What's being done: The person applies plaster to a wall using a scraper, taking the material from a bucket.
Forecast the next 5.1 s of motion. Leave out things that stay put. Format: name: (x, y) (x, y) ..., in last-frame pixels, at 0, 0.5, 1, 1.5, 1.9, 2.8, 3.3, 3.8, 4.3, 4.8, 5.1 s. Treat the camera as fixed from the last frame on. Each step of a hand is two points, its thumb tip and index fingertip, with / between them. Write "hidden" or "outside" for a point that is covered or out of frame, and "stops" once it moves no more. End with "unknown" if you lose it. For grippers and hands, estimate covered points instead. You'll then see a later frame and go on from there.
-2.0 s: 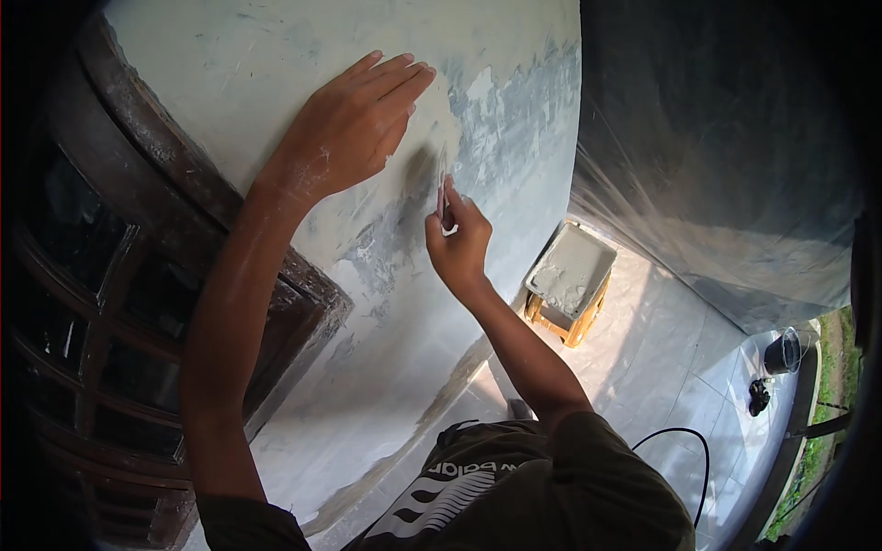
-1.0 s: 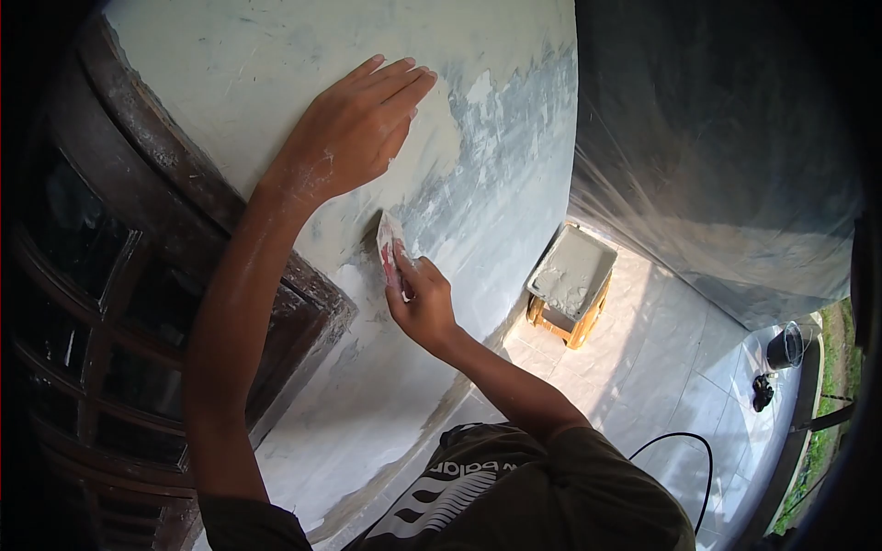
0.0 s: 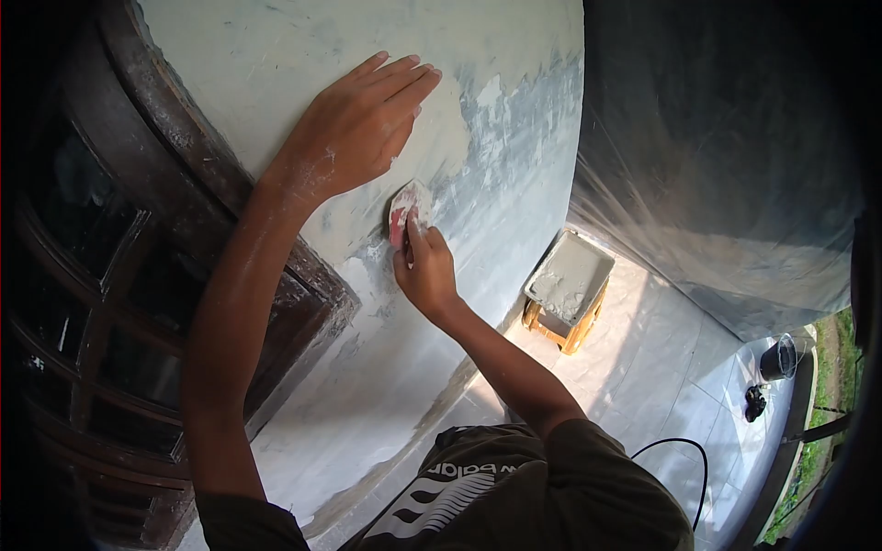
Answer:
red plastic plaster scraper: (408, 214) (416, 190) (417, 165) (415, 151) (439, 157) (394, 232) (418, 204) (436, 177) (447, 160) (463, 150) (421, 217)
left hand: (402, 105)/(432, 75) (400, 107)/(432, 75) (392, 108)/(422, 77) (400, 104)/(432, 72) (398, 106)/(430, 76) (403, 108)/(434, 79) (410, 104)/(441, 75) (416, 104)/(446, 75) (418, 105)/(449, 75) (422, 104)/(451, 76) (426, 105)/(456, 75)
right hand: (405, 248)/(410, 208) (411, 229)/(418, 194) (417, 206)/(426, 168) (420, 186)/(425, 151) (430, 190)/(439, 152) (397, 260)/(402, 219) (413, 239)/(420, 202) (429, 214)/(438, 182) (441, 194)/(450, 167) (455, 184)/(464, 157) (423, 244)/(431, 206)

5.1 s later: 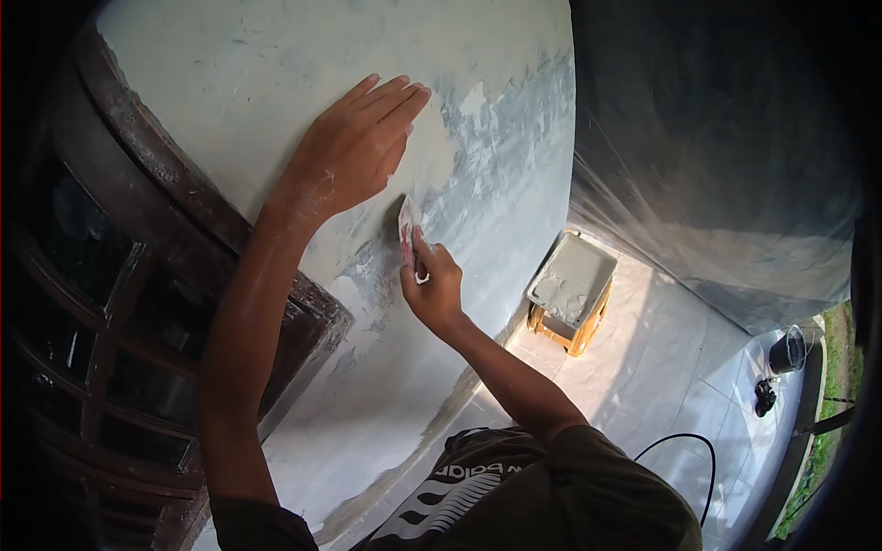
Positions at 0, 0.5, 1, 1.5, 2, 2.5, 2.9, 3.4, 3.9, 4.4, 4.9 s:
red plastic plaster scraper: (408, 233) (387, 252) (395, 232) (495, 230) (554, 273) (608, 265) (611, 243) (582, 264) (556, 277) (551, 280) (553, 284)
left hand: (396, 124)/(424, 91) (386, 125)/(414, 94) (398, 122)/(426, 89) (446, 144)/(458, 115) (481, 244)/(486, 216) (532, 242)/(529, 221) (561, 222)/(557, 208) (545, 250)/(541, 242) (539, 276)/(536, 267) unknown
right hand: (411, 259)/(416, 221) (394, 280)/(396, 240) (398, 267)/(401, 230) (506, 249)/(496, 232) (563, 290)/(558, 277) (610, 275)/(607, 269) (616, 252)/(611, 248) (584, 270)/(582, 267) (557, 280)/(560, 283) (554, 285)/(554, 285) (551, 287)/(550, 284)

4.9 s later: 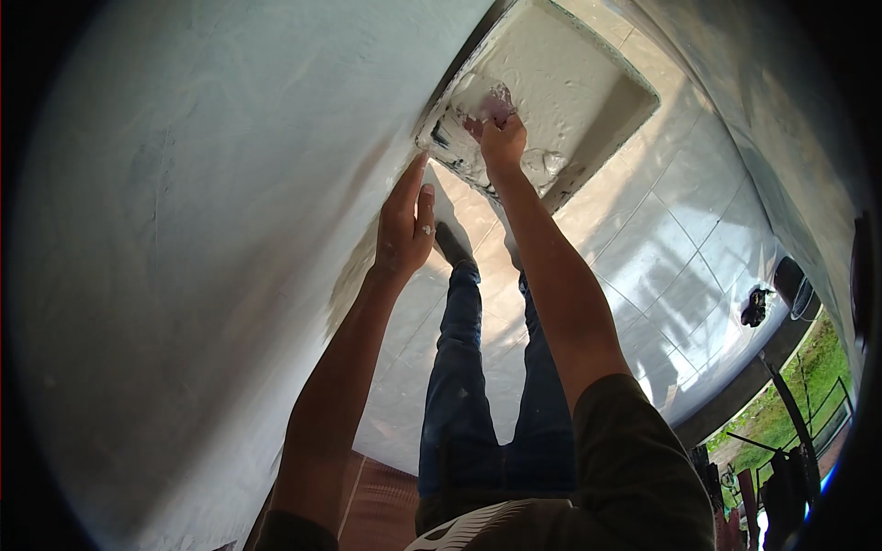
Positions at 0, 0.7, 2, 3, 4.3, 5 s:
red plastic plaster scraper: (491, 107) (570, 28) hidden hidden hidden hidden
right hand: (484, 116)/(482, 106) (566, 45)/(571, 34) unknown

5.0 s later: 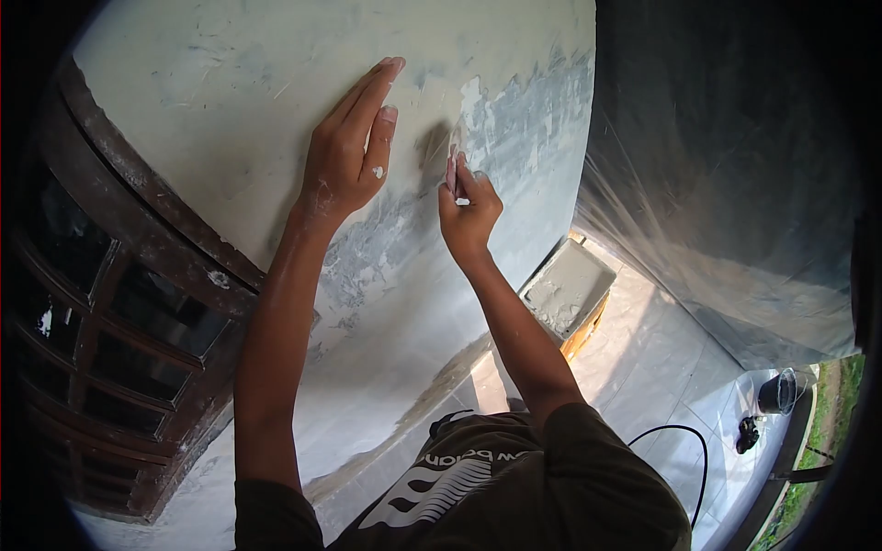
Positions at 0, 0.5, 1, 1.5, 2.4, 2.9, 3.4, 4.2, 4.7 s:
red plastic plaster scraper: (453, 160) (444, 165) (430, 174) (408, 185) (372, 208) (376, 220) (397, 205) (417, 169) (381, 186)
left hand: (386, 108)/(396, 66) (373, 107)/(398, 72) (370, 98)/(397, 72) (383, 94)/(405, 67) (372, 88)/(395, 63) (366, 84)/(399, 58) (368, 88)/(398, 62) (361, 85)/(393, 58) (356, 79)/(391, 54)
right hand: (441, 191)/(451, 162) (432, 194)/(440, 164) (418, 207)/(431, 174) (402, 213)/(411, 179) (372, 240)/(377, 204) (375, 255)/(379, 220) (393, 238)/(403, 204) (412, 196)/(421, 161) (388, 217)/(392, 176)

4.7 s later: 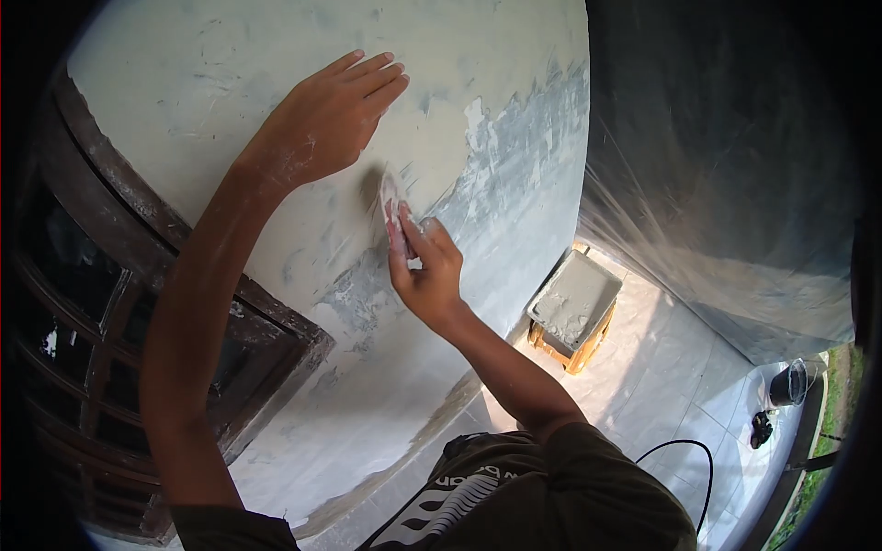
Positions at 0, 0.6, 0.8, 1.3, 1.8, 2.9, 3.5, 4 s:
red plastic plaster scraper: (393, 211) (423, 175) (418, 132) (433, 173) (413, 204) (419, 208) (417, 220) (417, 244)
left hand: (364, 105)/(398, 78) (364, 96)/(398, 69) (368, 93)/(402, 65) (355, 102)/(387, 72) (362, 109)/(394, 80) (364, 122)/(397, 94) (373, 124)/(406, 96) (357, 134)/(390, 105)
right hand: (401, 242)/(404, 201) (424, 211)/(430, 173) (421, 175)/(428, 139) (432, 217)/(434, 182) (408, 240)/(412, 204) (416, 239)/(423, 205) (405, 261)/(414, 223) (410, 274)/(417, 237)

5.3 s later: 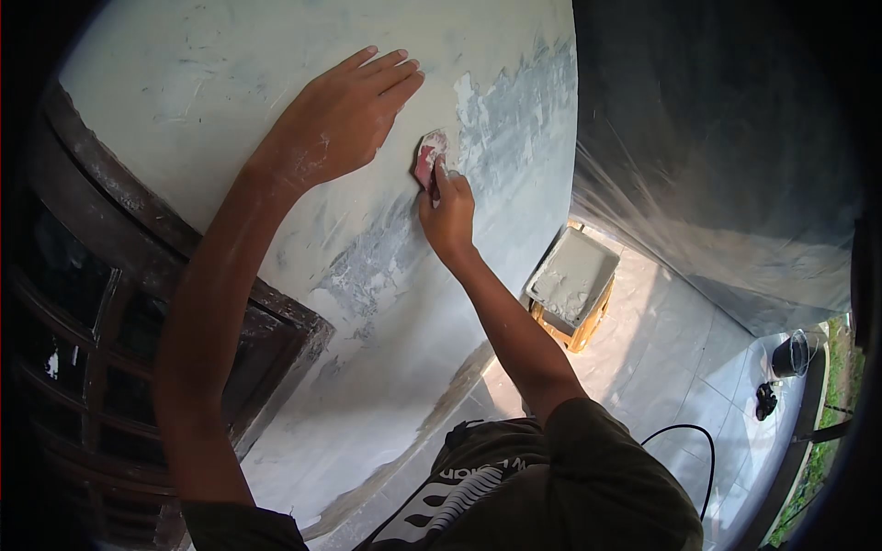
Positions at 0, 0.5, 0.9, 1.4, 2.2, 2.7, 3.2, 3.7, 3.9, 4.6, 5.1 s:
red plastic plaster scraper: (430, 158) (433, 158) (414, 205) (392, 230) (428, 172) (446, 161) (422, 274) (545, 249) (585, 243) (604, 254) (592, 275)
left hand: (379, 101)/(412, 75) (374, 108)/(406, 81) (376, 116)/(405, 88) (372, 115)/(405, 85) (380, 112)/(412, 85) (388, 116)/(420, 88) (387, 162)/(412, 129) (464, 193)/(474, 163) (521, 211)/(527, 183) (555, 243)/(555, 229) (551, 262)/(551, 251)
right hand: (426, 198)/(436, 163) (429, 202)/(436, 165) (415, 236)/(421, 199) (397, 256)/(399, 220) (425, 210)/(433, 177) (439, 199)/(448, 166) (426, 300)/(415, 287) (554, 266)/(547, 252) (591, 260)/(586, 248) (607, 267)/(605, 260) (598, 285)/(595, 283)

